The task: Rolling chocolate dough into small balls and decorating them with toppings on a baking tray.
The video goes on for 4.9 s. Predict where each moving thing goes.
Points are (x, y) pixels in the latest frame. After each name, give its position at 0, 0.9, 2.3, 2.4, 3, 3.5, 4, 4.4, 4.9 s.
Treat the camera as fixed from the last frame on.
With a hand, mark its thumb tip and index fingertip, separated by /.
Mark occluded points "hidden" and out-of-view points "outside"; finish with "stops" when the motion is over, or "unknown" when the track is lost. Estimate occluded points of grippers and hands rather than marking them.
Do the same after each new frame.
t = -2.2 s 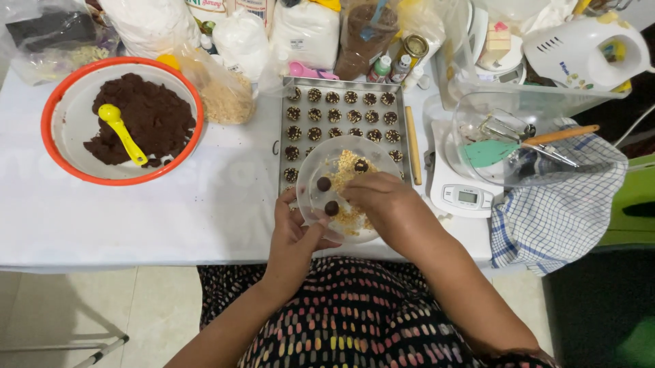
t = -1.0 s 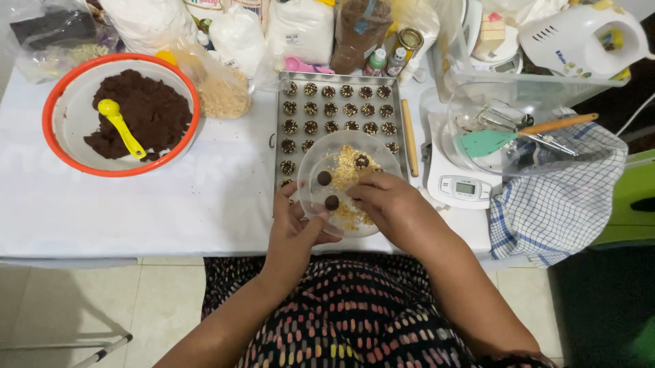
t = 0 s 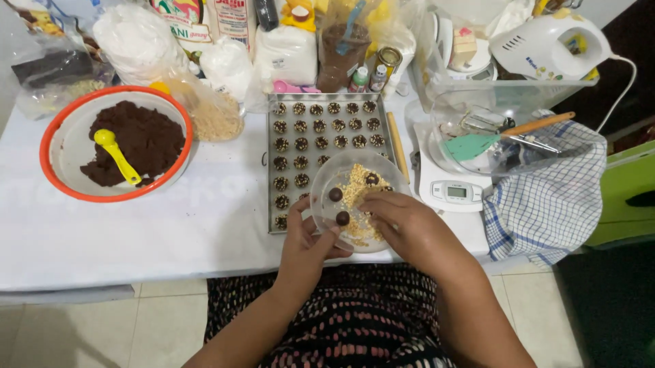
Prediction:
clear plastic bowl of chopped nuts: (361, 200) (368, 203) (380, 213) (376, 214) (370, 219) (369, 218) (368, 202) (367, 188) (358, 178)
chocolate dough ball: (369, 205) (374, 212) (380, 221) (380, 222) (371, 229) (371, 231) (371, 216) (369, 202) (378, 179)
chocolate dough ball: (343, 218) (349, 220) (360, 230) (355, 230) (350, 235) (350, 236) (349, 218) (348, 205) (341, 195)
left hand: (333, 231)/(314, 200) (339, 232)/(321, 201) (348, 240)/(332, 207) (345, 240)/(329, 207) (338, 244)/(323, 214) (341, 245)/(322, 214) (340, 228)/(324, 200) (339, 215)/(322, 186) (333, 208)/(315, 178)
right hand: (372, 222)/(359, 210) (372, 222)/(364, 204) (385, 236)/(372, 220) (393, 231)/(387, 214) (376, 231)/(369, 225) (370, 235)/(362, 225) (370, 227)/(363, 211) (368, 207)/(360, 198) (392, 177)/(378, 169)

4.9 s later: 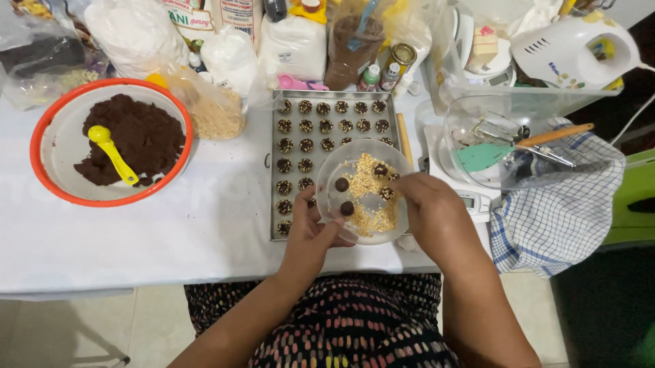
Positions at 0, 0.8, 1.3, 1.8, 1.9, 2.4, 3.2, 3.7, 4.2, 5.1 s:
clear plastic bowl of chopped nuts: (365, 191) (373, 199) (365, 188) (363, 188) (362, 187) (363, 187) (366, 188) (305, 161) (280, 153) (288, 157)
chocolate dough ball: (386, 193) (365, 181) (361, 173) (358, 171) (357, 171) (358, 171) (362, 171) (301, 146) (271, 141) (281, 144)
chocolate dough ball: (347, 209) (354, 215) (347, 205) (368, 200) (368, 198) (365, 192) (365, 195) (310, 165) (284, 158) (291, 161)
left hand: (338, 222)/(320, 188) (344, 225)/(330, 193) (338, 217)/(321, 187) (336, 215)/(317, 186) (335, 216)/(317, 185) (336, 216)/(318, 184) (340, 215)/(321, 186) (289, 197)/(261, 173) (268, 190)/(240, 176) (274, 192)/(246, 172)
right hand: (401, 194)/(388, 185) (385, 172)/(370, 160) (362, 204)/(353, 190) (371, 201)/(361, 191) (369, 204)/(362, 188) (375, 205)/(377, 197) (376, 195)/(363, 190) (393, 195)/(394, 162) (349, 216)/(358, 173) (345, 214)/(358, 172)

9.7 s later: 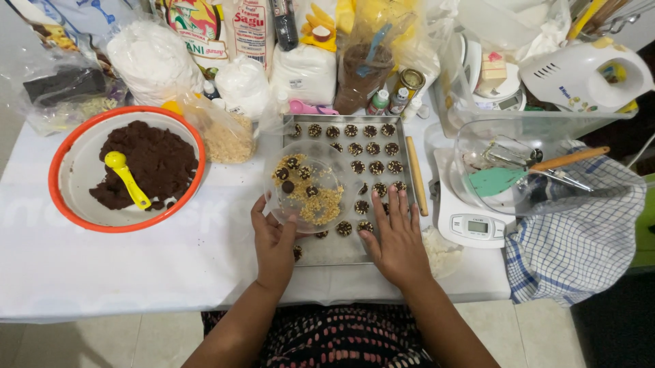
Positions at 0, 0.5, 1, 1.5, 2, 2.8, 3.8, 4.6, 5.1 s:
clear plastic bowl of chopped nuts: (309, 187) (310, 187) (310, 188) (310, 187) (309, 187) (310, 188) (350, 206) (360, 212) (359, 211)
chocolate dough ball: (304, 173) (305, 173) (305, 173) (304, 173) (303, 173) (305, 173) (346, 190) (359, 196) (358, 196)
chocolate dough ball: (312, 191) (312, 191) (312, 192) (312, 190) (311, 191) (312, 191) (350, 211) (352, 226) (352, 227)
left hand: (290, 220)/(267, 194) (291, 219)/(267, 194) (290, 219)/(266, 194) (290, 220)/(266, 194) (289, 219)/(266, 194) (287, 218)/(266, 193) (320, 231)/(302, 199) (330, 236)/(312, 203) (330, 236)/(312, 201)
right hand: (359, 231)/(373, 193) (359, 230)/(373, 193) (359, 230)/(374, 193) (359, 230)/(373, 193) (359, 231)/(373, 193) (360, 230)/(377, 192) (351, 227)/(346, 209) (350, 232)/(342, 219) (370, 246)/(368, 217)

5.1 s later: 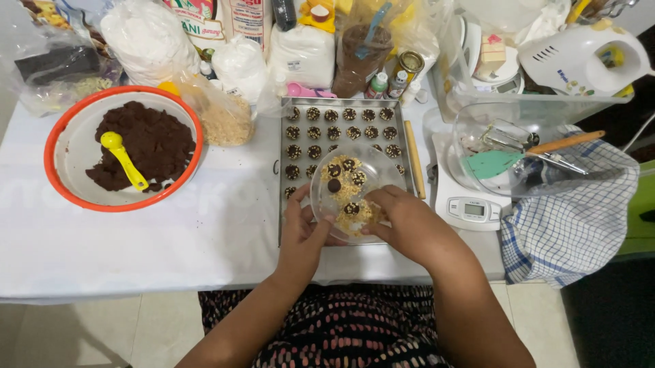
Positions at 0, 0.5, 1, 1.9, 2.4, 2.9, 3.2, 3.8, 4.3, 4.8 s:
clear plastic bowl of chopped nuts: (358, 193) (357, 194) (297, 174) (293, 168) (293, 167) (295, 169) (309, 169) (354, 175) stops
chocolate dough ball: (357, 178) (356, 177) (294, 156) (287, 153) (290, 154) (292, 153) (308, 152) (357, 158) stops
chocolate dough ball: (351, 209) (349, 209) (300, 186) (294, 181) (294, 183) (296, 183) (309, 183) (343, 189) (341, 197) (339, 206)
left hand: (330, 217)/(312, 183) (327, 217)/(311, 187) (279, 209)/(254, 185) (274, 201)/(249, 181) (274, 199)/(254, 181) (275, 199)/(256, 180) (287, 198)/(267, 173) (321, 196)/(305, 166) (323, 199)/(306, 168) (319, 201)/(302, 170)
right hand: (369, 227)/(368, 199) (360, 209)/(348, 207) (383, 211)/(387, 181) (355, 220)/(368, 180) (360, 218)/(372, 176) (410, 215)/(459, 195) (393, 206)/(396, 182) (345, 193)/(339, 183) (347, 196)/(337, 191) (344, 207)/(335, 198)

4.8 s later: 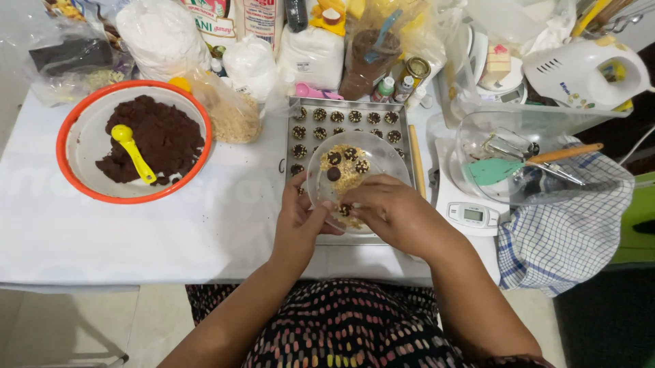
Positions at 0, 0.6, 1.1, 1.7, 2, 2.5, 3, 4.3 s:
chocolate dough ball: (346, 210) (345, 211) (352, 212) (360, 212) (361, 210) (361, 206) (361, 204) (357, 200)
right hand: (351, 210)/(343, 202) (366, 216)/(360, 197) (351, 216)/(340, 217) (359, 215)/(351, 206) (355, 218)/(350, 205) (358, 218)/(349, 203) (355, 213)/(350, 202) (355, 208)/(348, 196)

